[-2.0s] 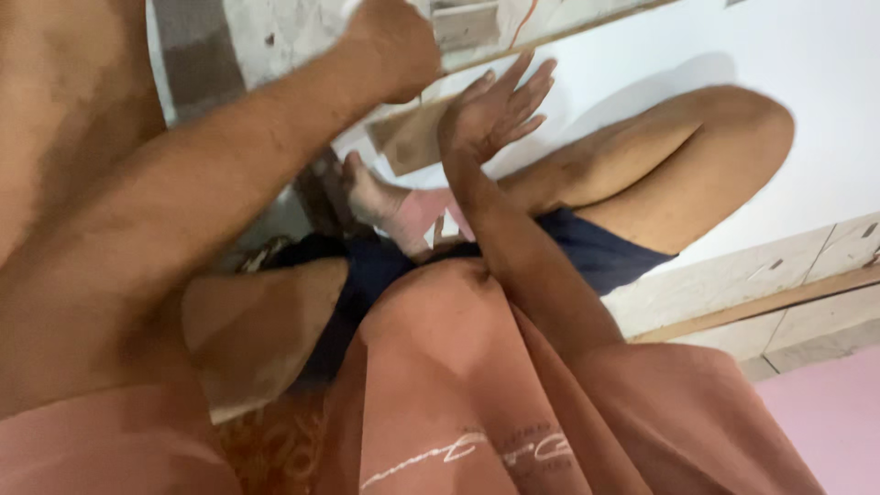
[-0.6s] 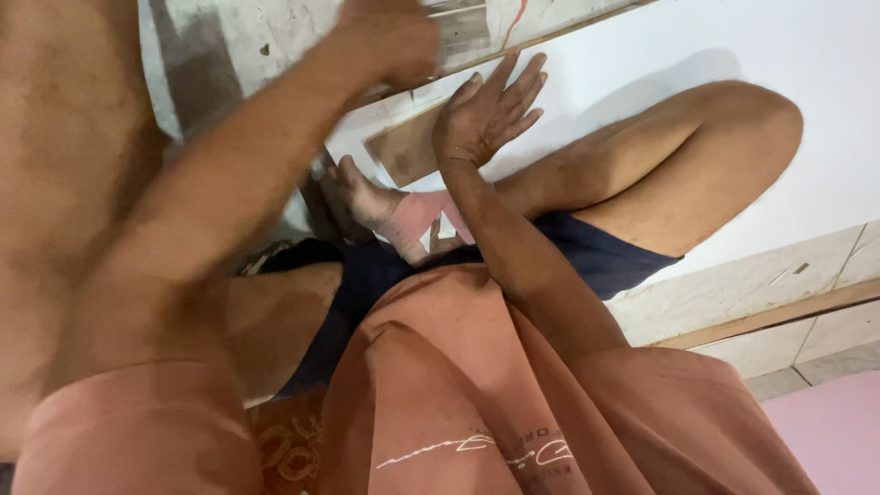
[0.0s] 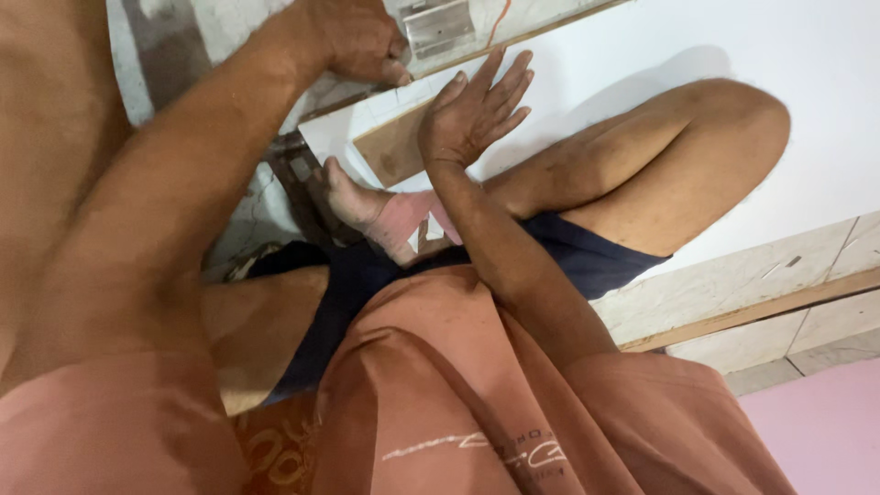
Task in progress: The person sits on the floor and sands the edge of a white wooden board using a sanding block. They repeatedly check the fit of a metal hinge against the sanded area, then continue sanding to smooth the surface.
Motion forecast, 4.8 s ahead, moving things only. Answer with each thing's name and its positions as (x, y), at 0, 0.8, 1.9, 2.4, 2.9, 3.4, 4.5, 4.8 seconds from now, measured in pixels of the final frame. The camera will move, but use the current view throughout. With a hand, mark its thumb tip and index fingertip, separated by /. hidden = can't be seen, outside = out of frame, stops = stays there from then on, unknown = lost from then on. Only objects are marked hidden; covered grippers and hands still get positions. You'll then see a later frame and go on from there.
white-handled utility knife: (401, 69) (395, 59) (387, 78) (396, 82) (404, 88) (416, 91) (393, 57) (412, 48)
left hand: (400, 83)/(388, 64) (381, 64)/(364, 61) (377, 88)/(372, 67) (384, 86)/(381, 81) (392, 95)/(388, 91) (405, 103)/(393, 89) (394, 81)/(383, 48) (392, 62)/(390, 30)
right hand: (461, 76)/(504, 45) (459, 70)/(502, 38) (455, 76)/(457, 39) (455, 82)/(453, 49) (459, 83)/(456, 50) (456, 90)/(451, 57) (452, 81)/(447, 47) (454, 85)/(447, 51)

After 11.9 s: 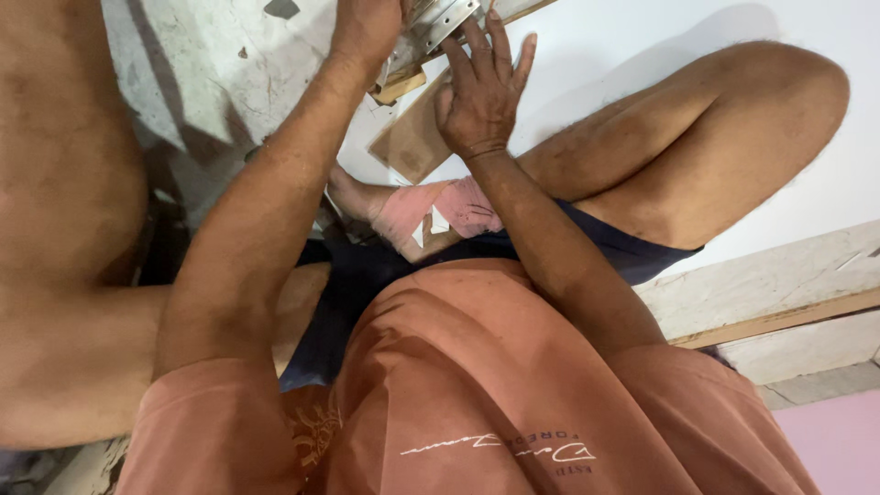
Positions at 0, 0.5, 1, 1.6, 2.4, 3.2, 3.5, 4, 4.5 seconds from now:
white-handled utility knife: hidden hidden hidden (338, 62) (305, 114) (367, 67) (376, 68) stops
small brown rectangular wood piece: (419, 135) (419, 135) (419, 135) (419, 135) (429, 120) (437, 124) stops
left hand: outside/(410, 9) outside/(403, 9) outside/(381, 12) outside (305, 111)/(293, 97) (388, 121)/(356, 107) stops
right hand: (455, 85)/(450, 42) (458, 83)/(449, 46) (452, 82)/(448, 46) (449, 72)/(445, 37) (447, 76)/(462, 14) (462, 150)/(446, 96) (465, 154)/(446, 99) (467, 157)/(448, 102) (452, 162)/(453, 91)

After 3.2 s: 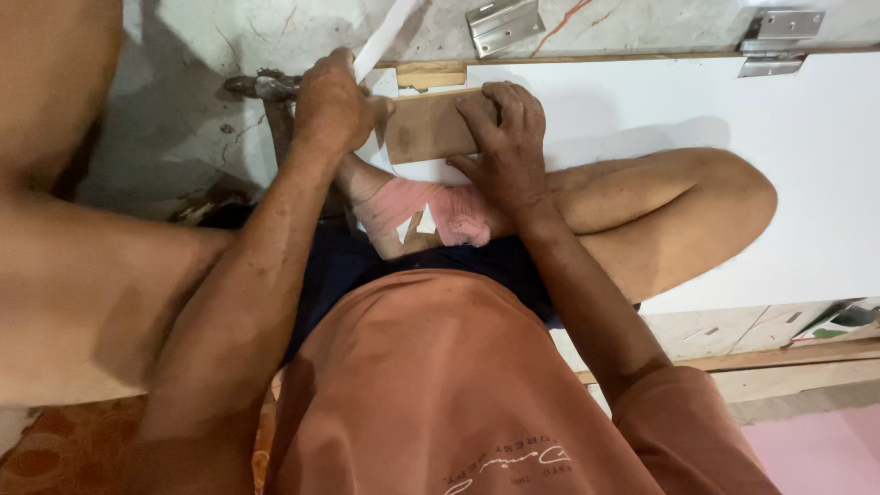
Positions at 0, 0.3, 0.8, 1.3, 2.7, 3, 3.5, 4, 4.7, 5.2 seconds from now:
white-handled utility knife: (381, 41) (391, 47) (387, 49) (389, 48) hidden (405, 81) hidden hidden hidden hidden
left hand: (384, 104)/(354, 77) (374, 101)/(357, 82) (373, 104)/(356, 85) (379, 108)/(360, 81) outside (379, 91)/(382, 56) (396, 114)/(395, 97) (402, 112)/(396, 103) stops
right hand: (453, 160)/(463, 104) (454, 165)/(461, 107) (454, 168)/(462, 110) (440, 168)/(470, 103) (400, 159)/(380, 138) (403, 159)/(382, 143) (395, 162)/(383, 146) (401, 162)/(393, 153) stops

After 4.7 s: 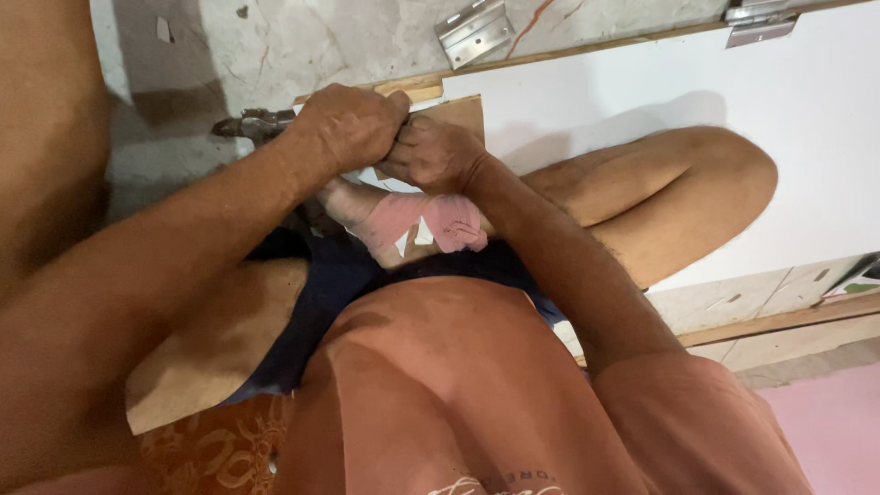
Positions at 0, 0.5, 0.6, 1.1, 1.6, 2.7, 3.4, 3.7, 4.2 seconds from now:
white-handled utility knife: hidden hidden hidden (342, 118) (396, 98) (355, 120) (406, 93) hidden hidden
left hand: (386, 124)/(380, 114) (385, 122)/(381, 115) (387, 125)/(382, 114) (313, 143)/(311, 132) (365, 116)/(357, 104) (331, 146)/(330, 128) (375, 112)/(366, 100) (378, 115)/(369, 109) (379, 119)/(375, 106)
right hand: (390, 174)/(379, 163) (391, 174)/(380, 164) (389, 172)/(379, 163) (389, 169)/(361, 152) (383, 169)/(366, 154) stops

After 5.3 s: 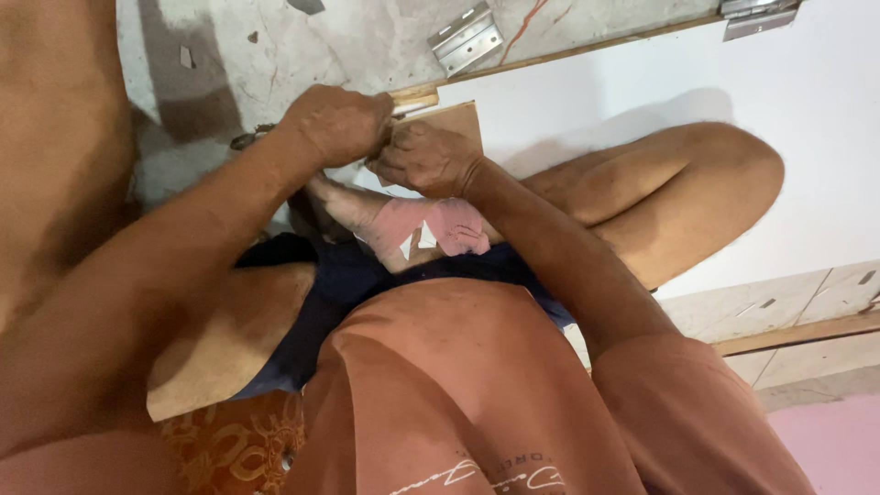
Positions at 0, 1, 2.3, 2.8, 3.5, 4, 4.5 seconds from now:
white-handled utility knife: (404, 109) (369, 121) (345, 134) (359, 126) (366, 129) (351, 102) (366, 97)
left hand: (375, 126)/(369, 117) (358, 138)/(354, 126) (318, 154)/(311, 143) (341, 136)/(328, 133) (334, 143)/(333, 135) (332, 126)/(324, 106) (348, 97)/(347, 86)

